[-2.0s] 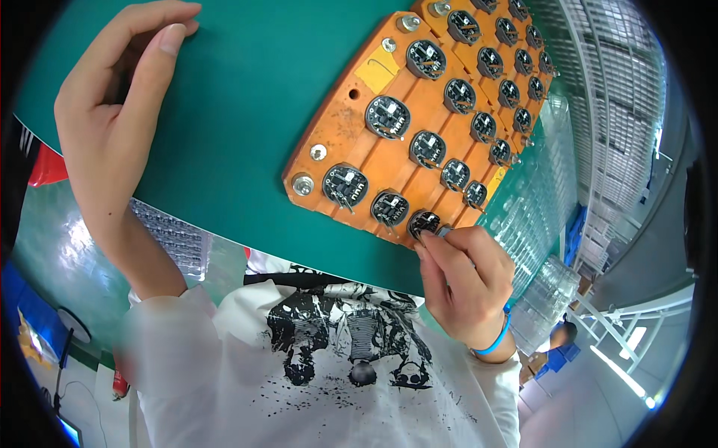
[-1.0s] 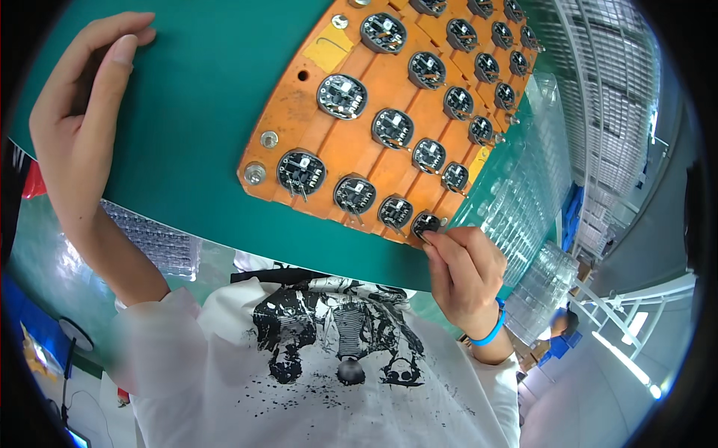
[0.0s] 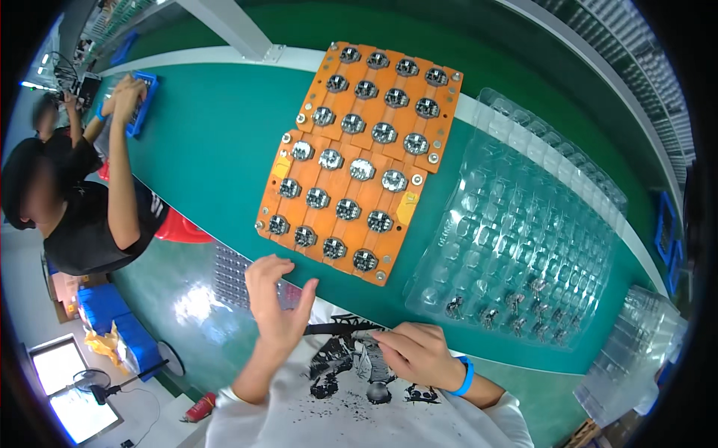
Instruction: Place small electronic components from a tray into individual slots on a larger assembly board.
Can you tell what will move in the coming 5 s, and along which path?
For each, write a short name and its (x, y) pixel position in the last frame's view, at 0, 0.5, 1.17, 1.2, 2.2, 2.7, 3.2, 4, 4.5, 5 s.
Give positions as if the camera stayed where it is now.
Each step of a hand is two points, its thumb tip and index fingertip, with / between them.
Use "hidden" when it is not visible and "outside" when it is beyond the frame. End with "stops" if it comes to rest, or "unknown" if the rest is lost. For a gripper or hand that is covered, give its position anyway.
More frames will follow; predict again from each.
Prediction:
orange assembly board: (350, 159) (342, 161) (365, 152) (365, 150) (382, 124) (361, 159) (355, 171) (321, 301) (339, 361) (339, 361)
left hand: (317, 287)/(299, 263) (351, 283)/(269, 247) (368, 271)/(291, 226) (368, 268)/(291, 225) unknown
right hand: (381, 345)/(375, 335) (525, 266)/(514, 257) (393, 41)/(406, 63) (394, 40)/(407, 61) (400, 23)/(430, 40) (409, 29)/(429, 38) (413, 36)/(419, 36) (626, 147)/(629, 128) (571, 370)/(582, 354) (555, 364)/(555, 357)

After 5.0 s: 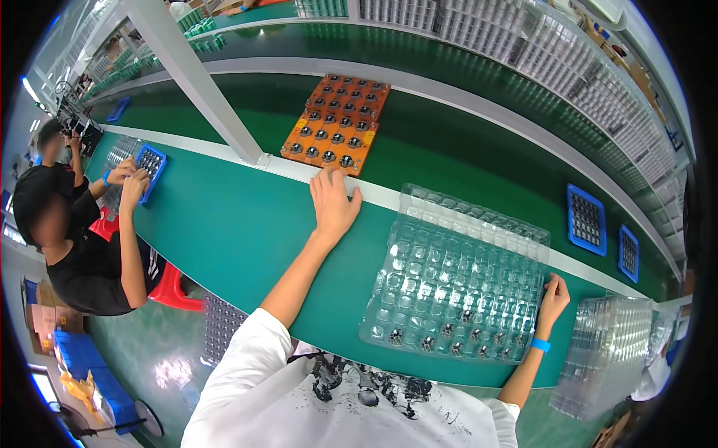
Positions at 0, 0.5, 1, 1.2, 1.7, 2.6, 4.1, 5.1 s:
blue tray of gray housings: (586, 220) (586, 220) (586, 220) (586, 220) (586, 220) (586, 220) (586, 220) (567, 219)
left hand: (355, 189)/(341, 172) (369, 202)/(364, 185) (364, 194)/(368, 189) (367, 193)/(376, 185) (370, 192)/(379, 183) (366, 196)/(369, 185) (387, 199)/(392, 196) (388, 206)/(393, 203)
right hand: (555, 276)/(551, 273) (550, 280)/(546, 278) (544, 253)/(540, 257) (547, 234)/(546, 237) (539, 234)/(538, 243) (536, 244)/(537, 248) (583, 249)/(576, 249) (577, 249)/(573, 252)

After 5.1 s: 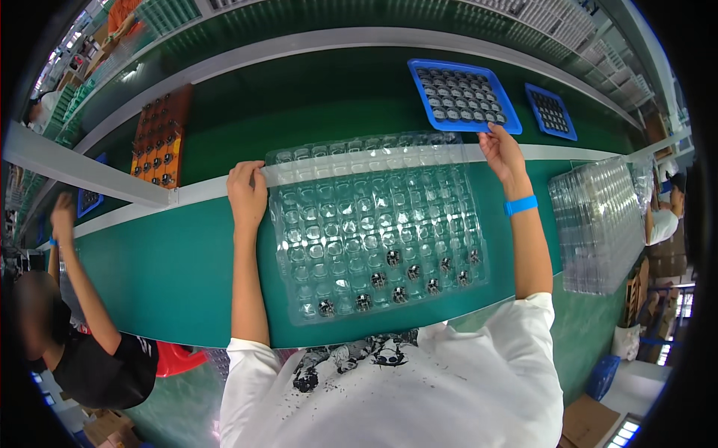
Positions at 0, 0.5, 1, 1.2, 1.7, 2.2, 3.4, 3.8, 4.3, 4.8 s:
blue tray of gray housings: (462, 97) (392, 176) (382, 174) stops
small round black circuit board: (394, 258) (394, 258) (397, 259) (401, 260) (364, 211) (359, 215) stops
left hand: (256, 171)/(260, 165) (255, 169)/(260, 163) (247, 147)/(251, 144) stops
right hand: (489, 124)/(485, 128) (429, 208)/(421, 211) (398, 270)/(397, 263) (405, 270)/(400, 264) (372, 220)/(362, 212) (370, 227)/(359, 217) (363, 205)/(355, 199) (367, 211)/(356, 201) (370, 225)/(361, 217) (367, 228)/(360, 220)

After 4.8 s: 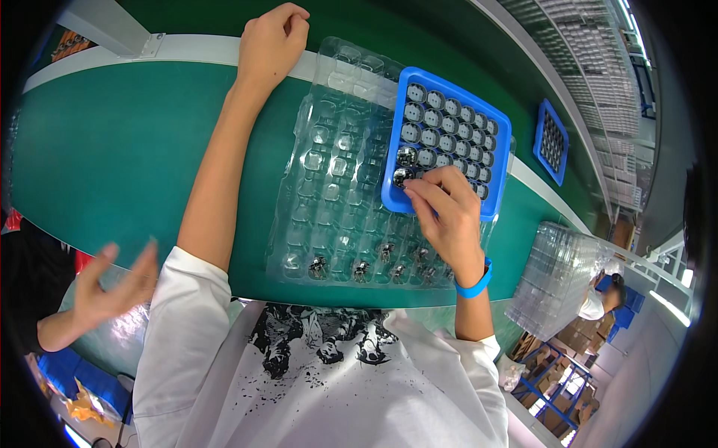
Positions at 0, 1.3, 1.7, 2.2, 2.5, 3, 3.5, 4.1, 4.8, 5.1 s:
blue tray of gray housings: (551, 142) (542, 132) (545, 126) (551, 92) (519, 42) (250, 95) (30, 142) stops
small round black circuit board: (403, 177) (418, 177) stops
small round black circuit board: (317, 267) (317, 267) (317, 267) (317, 267) (317, 267) (317, 267) (317, 267) (331, 257) stops
left hand: (293, 20)/(298, 16) (292, 21)/(298, 19) (289, 24)/(295, 22) (295, 22)/(300, 20) (300, 23)/(304, 21) (174, 156)/(178, 134) (280, 12)/(285, 11) (310, 10)/(316, 12) stops
right hand: (409, 193)/(411, 184) (540, 155)/(526, 154) (537, 139)/(530, 144) (548, 122)/(544, 129) (533, 95)/(527, 101) (379, 131)/(363, 143) (352, 215)/(332, 197) (335, 279)/(336, 266) (371, 256)/(371, 265) (331, 282)/(337, 269)

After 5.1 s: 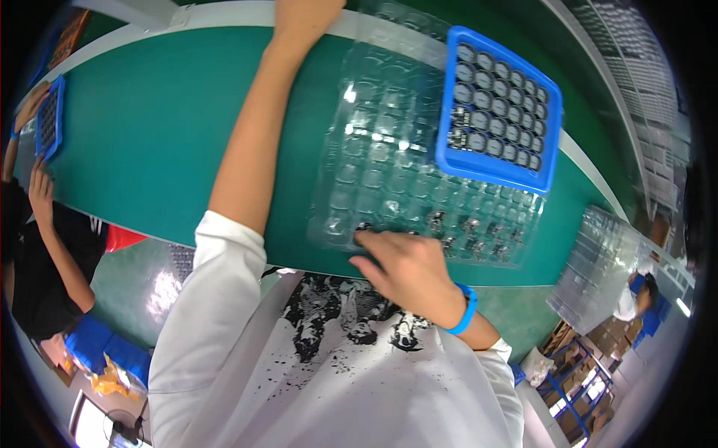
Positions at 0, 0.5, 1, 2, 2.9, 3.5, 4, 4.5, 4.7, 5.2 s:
small round black circuit board: (363, 233) (450, 178) (463, 94) stops
small round black circuit board: hidden hidden hidden (514, 95) (496, 72) (467, 73) stops
right hand: (358, 261)/(366, 247) (466, 200)/(463, 188) (476, 106)/(477, 97) (524, 108)/(491, 75) (495, 84)/(497, 82) (481, 81)/(481, 71) (475, 84)/(473, 76) (474, 86)/(472, 78) (474, 86)/(472, 77) (469, 107)/(468, 97)

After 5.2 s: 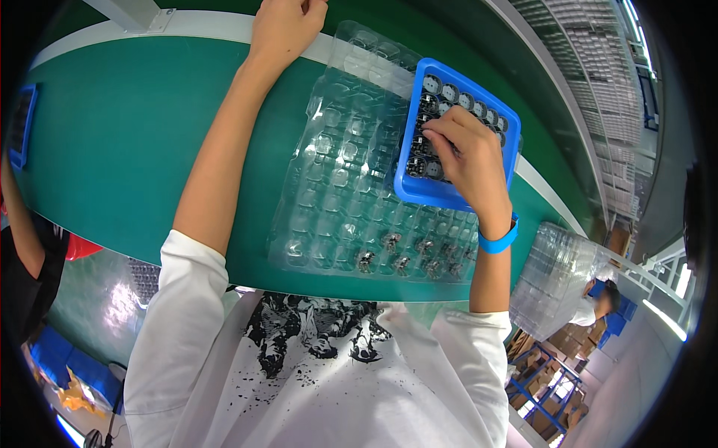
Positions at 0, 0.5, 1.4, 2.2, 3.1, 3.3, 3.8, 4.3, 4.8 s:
small round black circuit board: hidden hidden (460, 193) (438, 150) stops
small round black circuit board: (402, 264) (402, 264) (402, 264) (402, 264) (402, 264) (407, 268) (438, 171) stops
right hand: (432, 135)/(432, 127) (451, 177)/(455, 164) (461, 211)/(463, 205) (449, 163)/(448, 155) (419, 271)/(426, 256) (407, 286)/(411, 275) (449, 187)/(449, 179) (448, 186)/(444, 177) (408, 249)/(413, 239)

